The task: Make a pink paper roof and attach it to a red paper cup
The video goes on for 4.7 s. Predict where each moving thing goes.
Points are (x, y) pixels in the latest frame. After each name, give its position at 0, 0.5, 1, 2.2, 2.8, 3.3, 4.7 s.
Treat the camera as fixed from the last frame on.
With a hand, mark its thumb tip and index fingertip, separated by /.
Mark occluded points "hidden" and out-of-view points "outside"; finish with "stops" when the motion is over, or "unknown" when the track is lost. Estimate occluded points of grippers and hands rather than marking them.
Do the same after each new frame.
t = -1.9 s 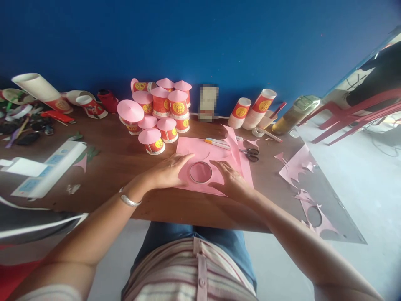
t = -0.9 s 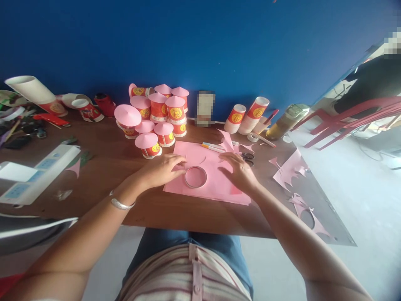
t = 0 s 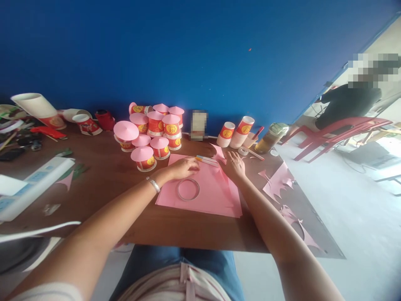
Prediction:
white marker pen: (209, 161) (208, 160) (216, 145) (207, 162) (212, 161) stops
orange pen cap: (199, 157) (199, 157) (217, 135) (196, 165) (200, 167) stops
left hand: (197, 172)/(200, 173) (198, 172)/(199, 172) (196, 171)/(199, 169) (199, 165)/(194, 171) (195, 164)/(199, 158) (184, 195)/(190, 180) (188, 199)/(189, 183)
right hand: (219, 159)/(221, 154) (215, 163)/(212, 163) (214, 152)/(214, 152) (220, 156)/(217, 159) (223, 155)/(220, 159) (222, 156)/(219, 161) (218, 159)/(216, 162)

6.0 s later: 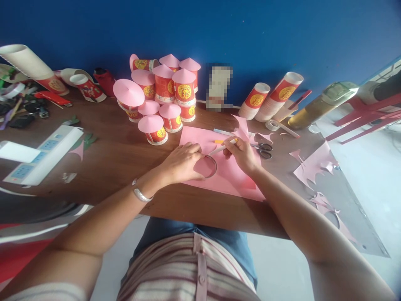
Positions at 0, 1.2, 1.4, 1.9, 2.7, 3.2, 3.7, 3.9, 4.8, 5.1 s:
white marker pen: (222, 147) (208, 197) (206, 198) (229, 148) (210, 153) (198, 147) (185, 140) (191, 141) (200, 142) (199, 142)
left hand: (202, 178)/(205, 159) (203, 178)/(204, 159) (202, 178)/(204, 159) (204, 177)/(203, 160) (200, 175)/(203, 160) (209, 150)/(212, 158) (191, 144)/(189, 143) (197, 144)/(194, 143) (207, 147)/(203, 144) (207, 147)/(202, 144)
right hand: (223, 140)/(225, 151) (210, 204)/(206, 202) (208, 205)/(204, 203) (221, 174)/(221, 153) (205, 175)/(204, 159) (204, 175)/(205, 158) (206, 175)/(206, 155) (206, 174)/(206, 156) stops

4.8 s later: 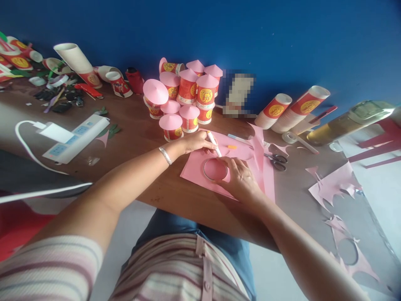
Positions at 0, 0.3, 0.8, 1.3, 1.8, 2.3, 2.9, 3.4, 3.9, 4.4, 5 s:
white marker pen: (214, 144) (214, 144) (214, 146) (211, 145) (202, 144) (195, 156) (194, 177) (199, 190) (204, 198) stops
left hand: (221, 150)/(217, 147) (220, 150)/(216, 147) (218, 150)/(215, 146) (217, 150)/(212, 146) (210, 150)/(205, 148) (201, 159)/(196, 159) (196, 175)/(193, 179) (197, 186)/(199, 191) (200, 193)/(203, 199) (202, 196)/(206, 201) (206, 195)/(203, 203)

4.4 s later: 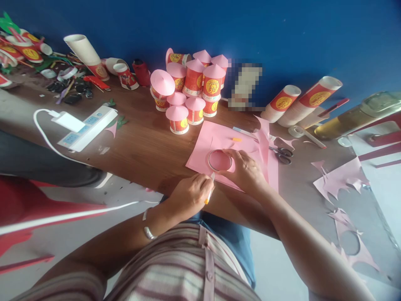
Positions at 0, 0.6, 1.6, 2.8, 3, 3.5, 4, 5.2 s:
white marker pen: (209, 188) (209, 189) (193, 174) (239, 110) (239, 121) (239, 128) (239, 131) (239, 137)
orange pen cap: (236, 140) (236, 140) (236, 140) (252, 135) (255, 134) (257, 135) (253, 136) (252, 141)
left hand: (207, 184)/(210, 189) (210, 184)/(208, 191) (199, 172)/(198, 172) (245, 105)/(236, 112) (241, 120)/(236, 122) (240, 128)/(236, 128) (242, 132)/(236, 132) (216, 150)/(216, 147)
right hand: (219, 168)/(225, 152) (219, 167)/(224, 152) (234, 156)/(235, 147) (239, 137)/(239, 139) (257, 132)/(255, 135) (259, 135)/(259, 135) (253, 135)/(252, 137) (282, 148)/(278, 146)

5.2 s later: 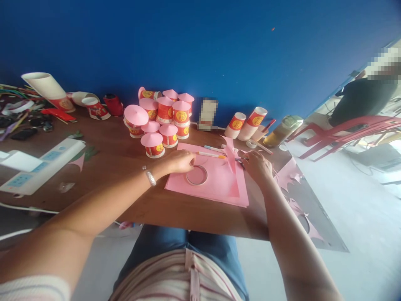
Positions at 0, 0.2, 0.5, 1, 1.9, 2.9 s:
ring bangle template: (197, 175) (189, 171) (136, 174) (122, 169) stops
left hand: (192, 168)/(192, 166) (181, 164)/(182, 165) (135, 163)/(134, 165) (179, 171)/(179, 168) (195, 174)/(196, 164) (196, 174)/(198, 164)
right hand: (244, 159)/(242, 158) (241, 162)/(239, 159) (240, 164)/(239, 161) (246, 166)/(244, 161) (252, 168)/(250, 161) (249, 165)/(246, 159)

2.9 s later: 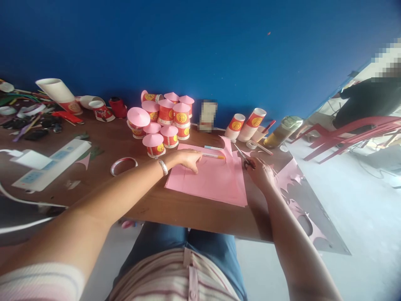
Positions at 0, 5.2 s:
black-handled scissors: (247, 159) (232, 164)
right hand: (248, 166)/(245, 160) (230, 165)/(220, 179)

